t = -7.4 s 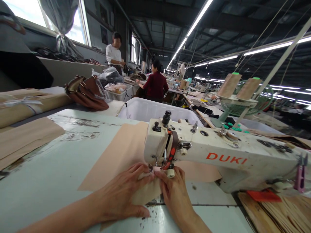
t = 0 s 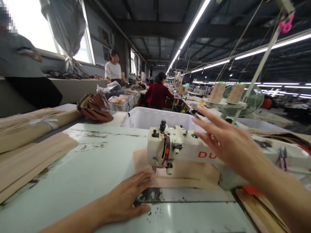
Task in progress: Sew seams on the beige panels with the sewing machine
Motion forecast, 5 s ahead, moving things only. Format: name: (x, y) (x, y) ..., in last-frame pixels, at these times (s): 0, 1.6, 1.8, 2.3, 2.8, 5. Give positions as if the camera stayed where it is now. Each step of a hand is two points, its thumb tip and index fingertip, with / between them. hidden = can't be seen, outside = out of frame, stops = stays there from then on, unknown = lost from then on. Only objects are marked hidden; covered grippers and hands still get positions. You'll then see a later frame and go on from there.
beige fabric panel with zipper: (175, 175) (174, 176) (174, 174) (174, 172) (173, 173) (186, 230)

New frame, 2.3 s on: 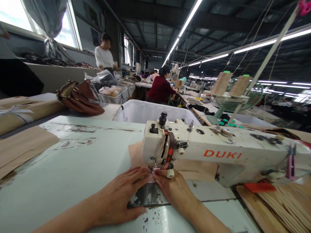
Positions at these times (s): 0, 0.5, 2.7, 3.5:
beige fabric panel with zipper: (174, 168) (173, 169) outside outside
right hand: (156, 179)/(152, 175) (157, 178)/(153, 174) outside outside

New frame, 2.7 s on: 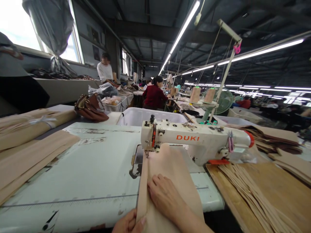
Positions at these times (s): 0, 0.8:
right hand: (153, 189)/(150, 188) (160, 200)/(161, 216)

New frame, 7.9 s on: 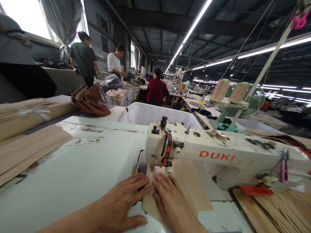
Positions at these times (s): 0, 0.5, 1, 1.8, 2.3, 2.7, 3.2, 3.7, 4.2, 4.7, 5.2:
beige fabric panel with zipper: (176, 184) (175, 179) (176, 178) (178, 176) (176, 185) (175, 192) (173, 203) (178, 195) (176, 192) (173, 193) (173, 194)
left hand: (144, 222)/(157, 188) (144, 215)/(156, 184) (148, 207)/(157, 176) (150, 200)/(157, 178) unknown
right hand: (156, 192)/(151, 179) (159, 188)/(152, 181) (162, 184)/(153, 173) (159, 182)/(152, 175) unknown

